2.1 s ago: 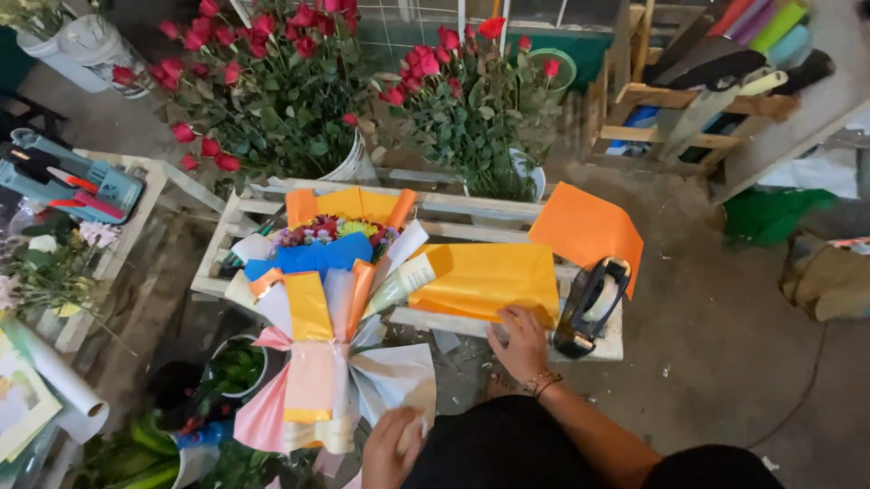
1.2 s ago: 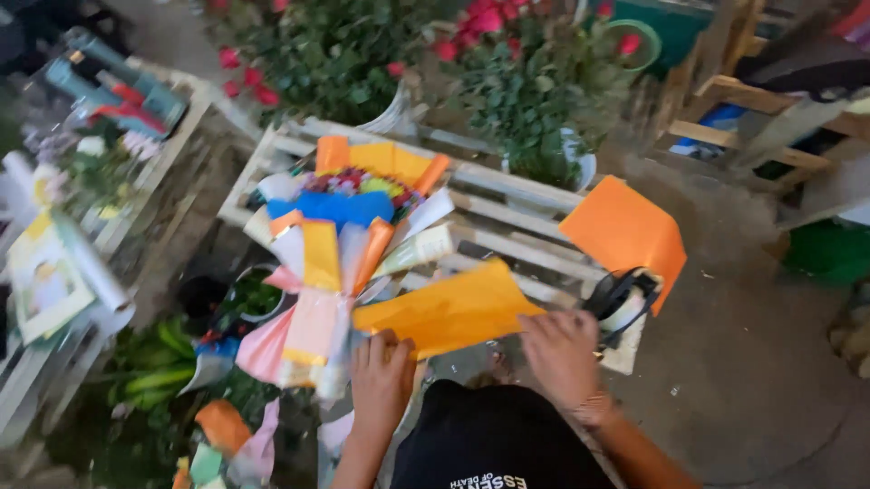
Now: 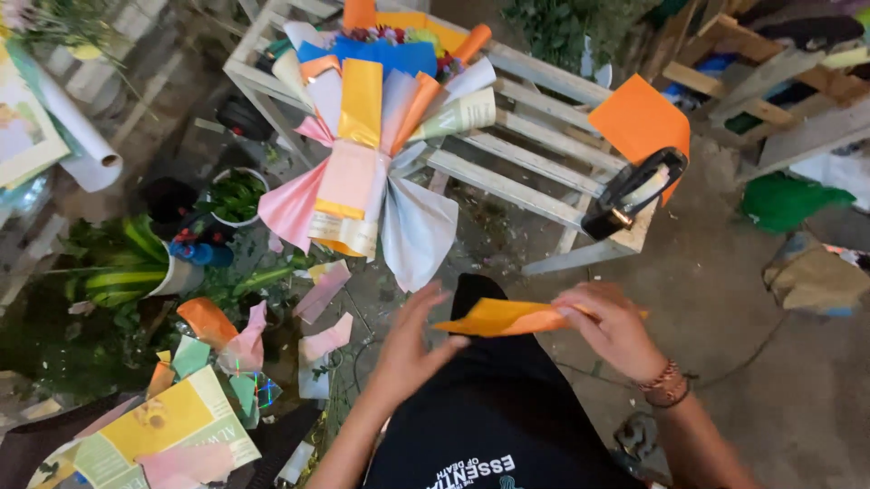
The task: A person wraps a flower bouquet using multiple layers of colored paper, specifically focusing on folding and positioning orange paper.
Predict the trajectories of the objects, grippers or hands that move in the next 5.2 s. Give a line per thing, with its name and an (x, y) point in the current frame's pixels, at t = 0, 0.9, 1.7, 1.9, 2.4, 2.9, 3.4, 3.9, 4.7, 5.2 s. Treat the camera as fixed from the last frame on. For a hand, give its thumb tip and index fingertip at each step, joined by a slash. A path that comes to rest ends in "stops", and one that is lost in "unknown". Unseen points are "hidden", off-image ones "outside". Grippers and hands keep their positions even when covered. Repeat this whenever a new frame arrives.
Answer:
yellow-orange two-sided wrapping sheet: (523, 318) (531, 253) (506, 365) (498, 376) (490, 355) (478, 351) (473, 346) (464, 349) (455, 345) (456, 348)
left hand: (467, 338)/(447, 292) (401, 292)/(303, 251) (418, 339)/(406, 324) (413, 354)/(418, 355) (417, 379)/(422, 365) (422, 370)/(416, 374) (420, 373)/(396, 361) (421, 375)/(397, 355) (421, 371)/(407, 357) (412, 368)/(396, 353)
right hand: (555, 309)/(551, 304) (590, 284)/(574, 245) (577, 415)/(534, 371) (559, 448)/(527, 385) (561, 376)/(580, 384) (549, 367)/(547, 350) (558, 357)/(559, 352) (541, 385)/(528, 354) (514, 340)/(511, 342) (521, 385)/(510, 364)

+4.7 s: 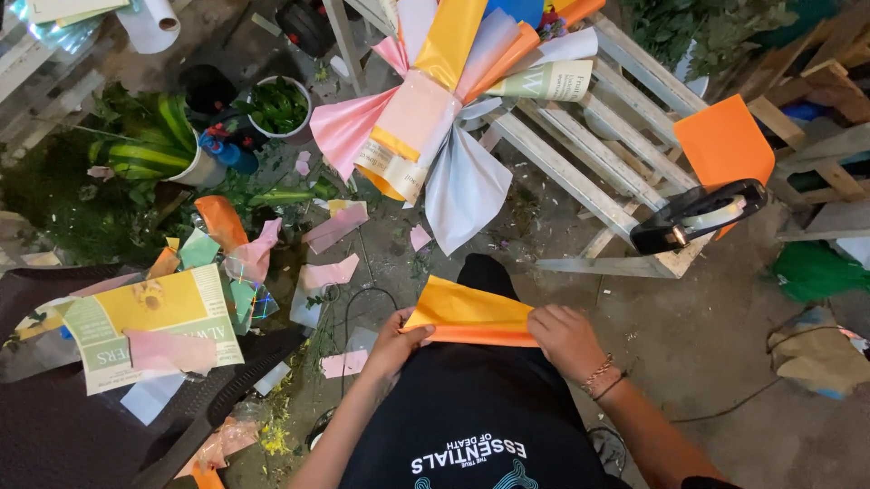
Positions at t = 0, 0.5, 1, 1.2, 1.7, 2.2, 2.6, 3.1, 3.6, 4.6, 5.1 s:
yellow-orange two-sided wrapping sheet: (473, 315) (474, 318) (482, 326) (493, 327) (549, 329) (500, 348) (506, 353) (524, 320) (528, 367) (494, 269) (456, 283)
left hand: (436, 330)/(422, 313) (425, 325)/(412, 306) (433, 352)/(433, 328) (433, 335)/(429, 334) (469, 281)/(463, 273) (452, 338)/(446, 341) (456, 338)/(449, 348) (468, 309)/(470, 298) (461, 342)/(455, 331) (465, 307)/(407, 201) (415, 240)/(409, 230)
right hand: (532, 327)/(528, 328) (528, 372)/(523, 350) (533, 359)/(526, 348) (543, 346)/(540, 348) (592, 283)/(584, 283) (560, 351)/(549, 341) (534, 353)/(543, 358) (561, 319)/(559, 309) (553, 372)/(553, 366) (522, 312)/(526, 312) (492, 312)/(494, 316)

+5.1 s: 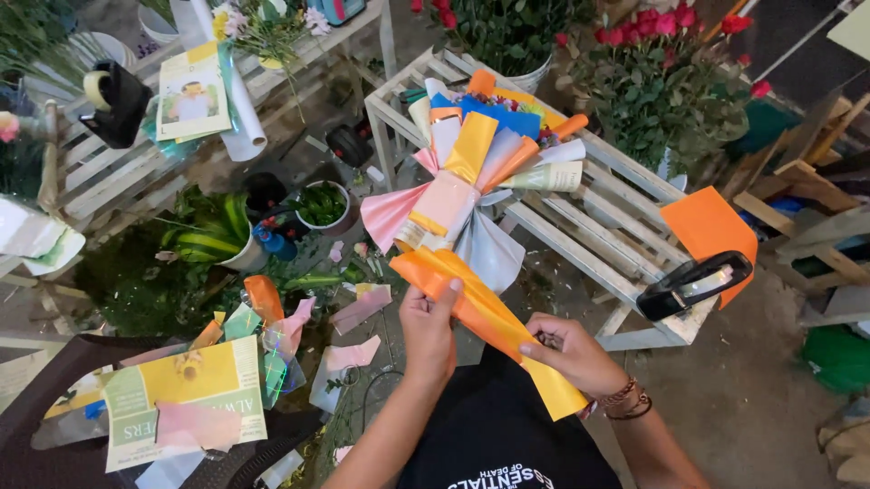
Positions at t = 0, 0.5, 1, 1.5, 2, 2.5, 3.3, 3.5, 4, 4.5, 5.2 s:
yellow-orange two-sided wrapping sheet: (487, 319) (435, 304) (404, 298) (452, 309) (459, 305) (355, 274) (410, 325) (418, 311) (418, 240) (433, 216) (418, 179)
left hand: (454, 281)/(449, 275) (398, 259)/(382, 255) (377, 273)/(358, 265) (440, 283)/(414, 264) (459, 290)/(415, 258) (333, 256)/(309, 236) (425, 291)/(397, 231) (435, 287)/(403, 220) (433, 215)/(425, 185) (441, 197)/(432, 181) (412, 166)/(412, 161)
right hand: (518, 346)/(520, 353) (614, 263)/(609, 250) (453, 356)/(454, 337) (453, 329)/(460, 296) (455, 308)/(464, 291) (466, 339)/(473, 323) (431, 294)/(437, 297) (440, 287)/(441, 285) (436, 216)/(434, 207) (444, 189)/(457, 194) (430, 163)/(447, 167)

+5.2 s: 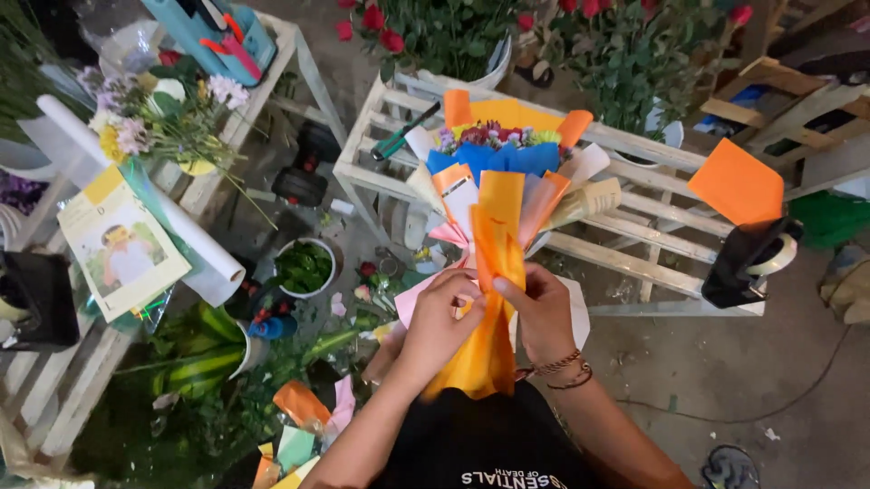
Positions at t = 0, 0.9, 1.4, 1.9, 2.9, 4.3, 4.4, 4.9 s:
yellow-orange two-sided wrapping sheet: (489, 310) (484, 254) (474, 287) (436, 330) outside outside outside outside
bunch of orange and pink paper scraps: (318, 409) (318, 409) (318, 409) (318, 409) (318, 409) (318, 409) (318, 409) outside
left hand: (483, 303)/(480, 298) (406, 266)/(406, 264) (433, 338)/(424, 333) (446, 440)/(425, 427) outside outside outside outside
right hand: (491, 281)/(505, 272) (547, 313)/(542, 311) (535, 325)/(535, 312) (497, 357)/(495, 348) outside (305, 481)/(323, 466) (310, 488)/(321, 478) outside

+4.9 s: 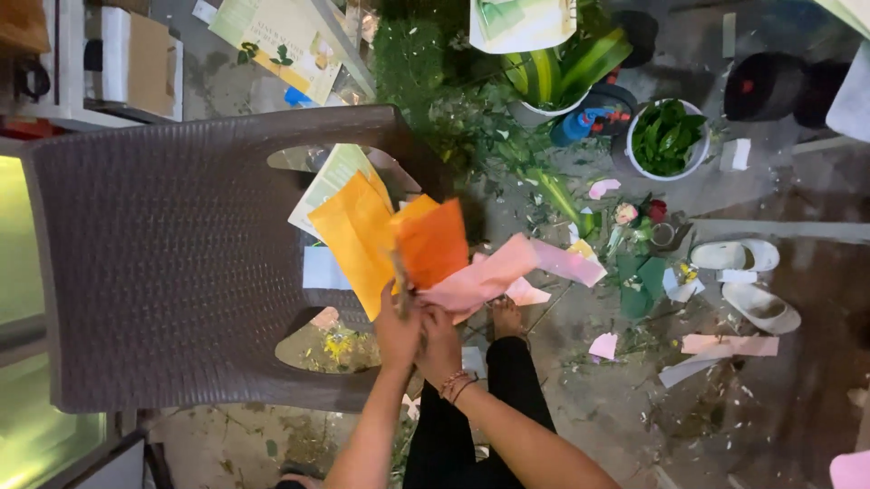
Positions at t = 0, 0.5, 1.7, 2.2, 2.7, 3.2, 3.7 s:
yellow-orange two-sided wrapping sheet: (353, 238) (327, 195) hidden hidden hidden (362, 238) (372, 247)
green and yellow printed wrapping sheet: (340, 201) (326, 188) hidden hidden hidden (398, 239) (420, 250)
bunch of orange and pink paper scraps: (446, 258) (315, 287) hidden hidden hidden (502, 221) (502, 221)
left hand: (418, 305)/(392, 281) (316, 325)/(306, 319) unknown
right hand: (411, 340)/(414, 320) (443, 329)/(454, 315) (435, 340)/(458, 326) (521, 464)/(538, 445) (502, 425)/(521, 382) (444, 289)/(455, 282) (449, 296)/(467, 301)

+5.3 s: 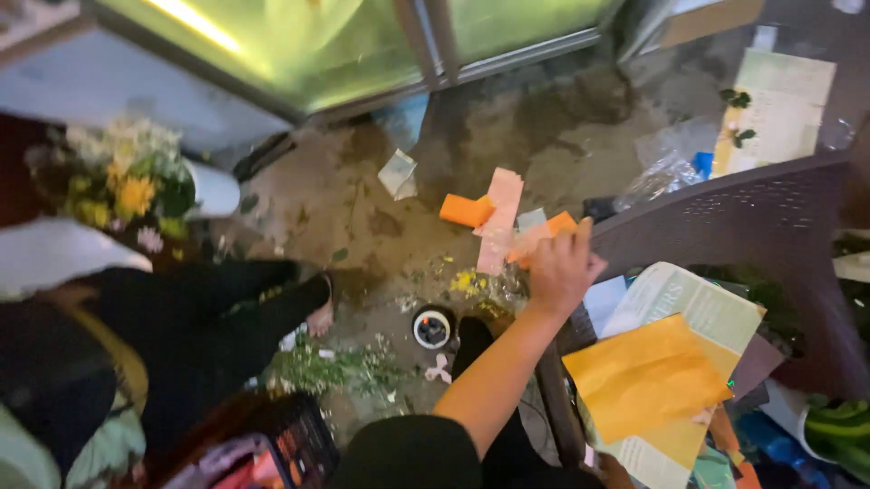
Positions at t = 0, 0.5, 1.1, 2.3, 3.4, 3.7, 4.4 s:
dark brown plastic chair: hidden (711, 284) (674, 299) (640, 296) hidden hidden hidden
left hand: (587, 257)/(584, 229) (579, 285)/(543, 240) outside (441, 452)/(441, 439) outside outside outside

